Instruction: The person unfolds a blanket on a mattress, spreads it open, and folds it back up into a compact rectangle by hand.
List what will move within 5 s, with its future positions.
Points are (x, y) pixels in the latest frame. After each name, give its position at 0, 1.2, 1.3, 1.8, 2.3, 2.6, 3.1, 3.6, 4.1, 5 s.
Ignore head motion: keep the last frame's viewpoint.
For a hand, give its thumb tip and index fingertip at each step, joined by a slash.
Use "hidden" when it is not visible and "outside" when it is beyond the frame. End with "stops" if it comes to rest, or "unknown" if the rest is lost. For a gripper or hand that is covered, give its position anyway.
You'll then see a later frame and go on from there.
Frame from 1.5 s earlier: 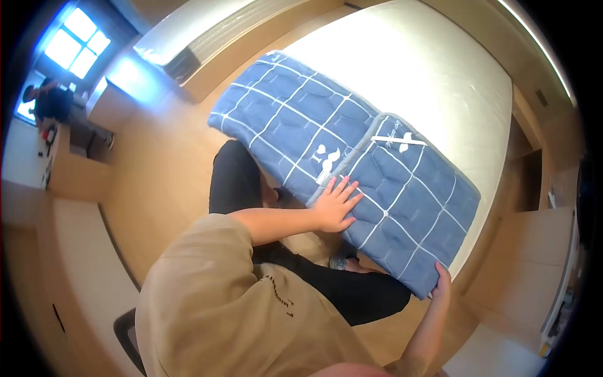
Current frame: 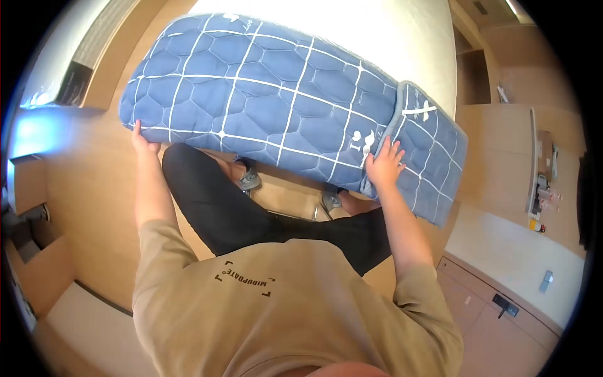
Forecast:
blue checked quilted blanket: (292, 111) (353, 133) (351, 130) (334, 123) (331, 123) (319, 118) (342, 128) (384, 140) (441, 158) (400, 133)
left hand: (138, 118)/(147, 116) (297, 191)/(286, 171) (289, 185)/(269, 169) (284, 165)/(277, 153) (281, 162)/(279, 155) (233, 150)/(219, 157) (233, 135)/(227, 131) (338, 152)/(325, 99) (421, 238)/(448, 213) (337, 146)/(324, 136)
right hand: (371, 155)/(390, 138) (379, 116)/(370, 120) (387, 124)/(378, 124) (375, 108)/(385, 118) (386, 101)/(382, 103) (390, 99)/(391, 102) (356, 122)/(368, 102) (360, 143)/(365, 129) (454, 223)/(448, 213) (419, 189)/(422, 182)

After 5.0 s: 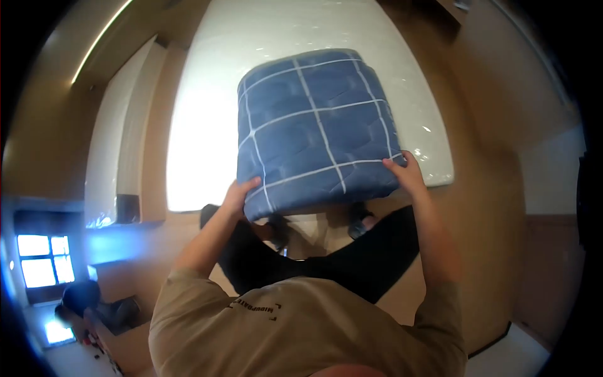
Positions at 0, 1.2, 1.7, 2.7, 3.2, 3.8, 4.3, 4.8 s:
blue checked quilted blanket: (318, 130) (268, 144) (269, 144) (277, 146) (276, 143) (282, 140) (264, 138) (280, 143)
left hand: (261, 178)/(264, 175) (215, 147)/(202, 128) (218, 205)/(220, 192) (212, 165)/(217, 161) (203, 159)/(211, 158) (242, 181)/(240, 172) (233, 194)/(226, 197) (233, 191)/(245, 191)
right hand: (385, 160)/(398, 151) (340, 140)/(362, 138) (342, 180)/(362, 173) (339, 102)/(346, 111) (353, 116)/(359, 120) (347, 177)/(340, 181) (332, 173)/(349, 148) (351, 166)/(354, 170)

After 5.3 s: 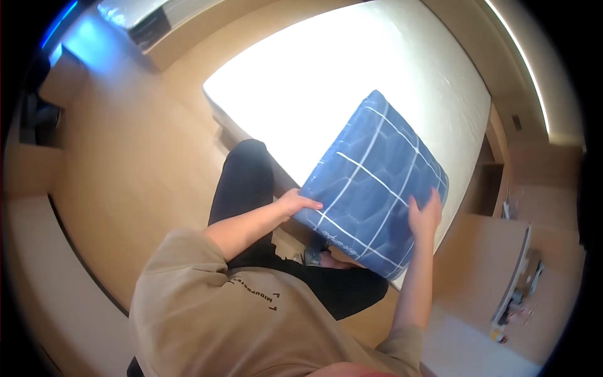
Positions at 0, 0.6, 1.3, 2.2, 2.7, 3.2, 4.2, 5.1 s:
blue checked quilted blanket: (375, 184) (359, 165) (375, 177) (385, 193) (381, 198) (396, 201) (351, 136) (373, 119)
left hand: (321, 206)/(318, 199) (317, 208)/(301, 197) (317, 209)/(304, 180) (323, 200)/(313, 183) (319, 236)/(313, 229) (335, 208)/(369, 185) (282, 123)/(275, 100) outside
right hand: (410, 200)/(432, 189) (359, 110)/(376, 91) (412, 202)/(429, 190) (401, 264)/(398, 261) (397, 253)/(384, 238) (400, 250)/(391, 247) (371, 236)/(378, 230) (433, 189)/(440, 184)

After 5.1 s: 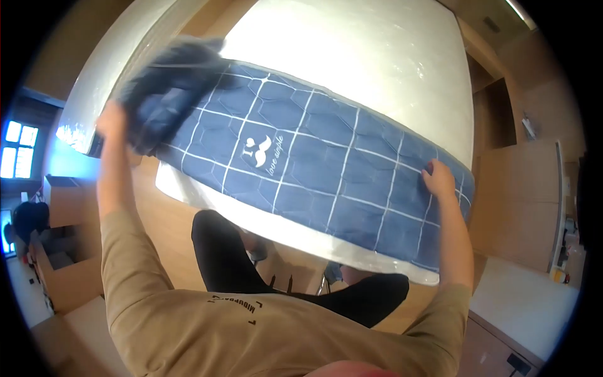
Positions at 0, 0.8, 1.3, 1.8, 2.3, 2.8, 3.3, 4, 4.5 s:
blue checked quilted blanket: (301, 151) (314, 176) (307, 235) (304, 218) (316, 220) outside outside (276, 358) (322, 262)
left hand: (124, 108)/(121, 110) (256, 148)/(284, 131) (184, 300)/(190, 296) (181, 266)/(173, 262) (160, 248)/(170, 241) unknown
right hand: (425, 174)/(432, 163) (374, 282)/(378, 277) (399, 351)/(404, 344) (375, 344)/(371, 338) (404, 345)/(401, 333) unknown

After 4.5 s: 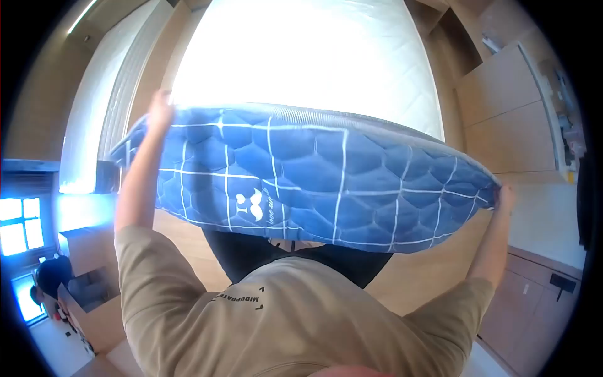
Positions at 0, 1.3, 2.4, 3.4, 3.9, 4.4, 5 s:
blue checked quilted blanket: (301, 179) (349, 187) (354, 304) (308, 273) (360, 373) outside (295, 350)
left hand: (169, 99)/(162, 97) (376, 145)/(367, 140) (400, 292)/(430, 260) (380, 308)/(377, 301) (406, 352)/(431, 337) unknown
right hand: (505, 181)/(502, 183) (434, 239)/(422, 237) (416, 304)/(424, 300) (393, 244)/(394, 235) (499, 338)/(505, 328) unknown

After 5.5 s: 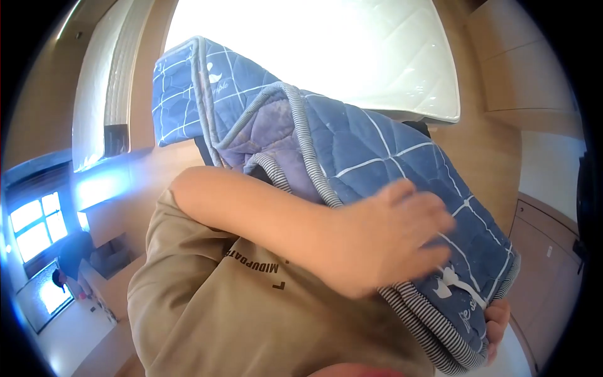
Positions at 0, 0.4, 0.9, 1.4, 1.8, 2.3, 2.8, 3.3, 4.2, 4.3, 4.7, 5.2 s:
blue checked quilted blanket: (325, 165) (311, 146) (304, 115) (306, 114) (299, 111) (297, 117) (334, 123) (321, 112) (329, 132) (339, 126) (364, 56) (294, 67)
left hand: (397, 274)/(427, 259) (363, 239)/(384, 231) (347, 212)/(369, 196) (354, 210)/(372, 195) (342, 209)/(369, 189) (345, 212)/(371, 186) (364, 187)/(382, 150) (451, 194)/(472, 158) (293, 145)/(314, 106) (291, 136)/(313, 113) outside (192, 144)/(195, 156)
right hand: (481, 339)/(479, 332) (463, 136)/(458, 114) (332, 105)/(329, 82) (445, 102)/(451, 93) (372, 85)/(380, 70) (436, 116)/(423, 115) (462, 208)/(472, 190) (496, 211)/(506, 200) (578, 184)/(578, 173) unknown

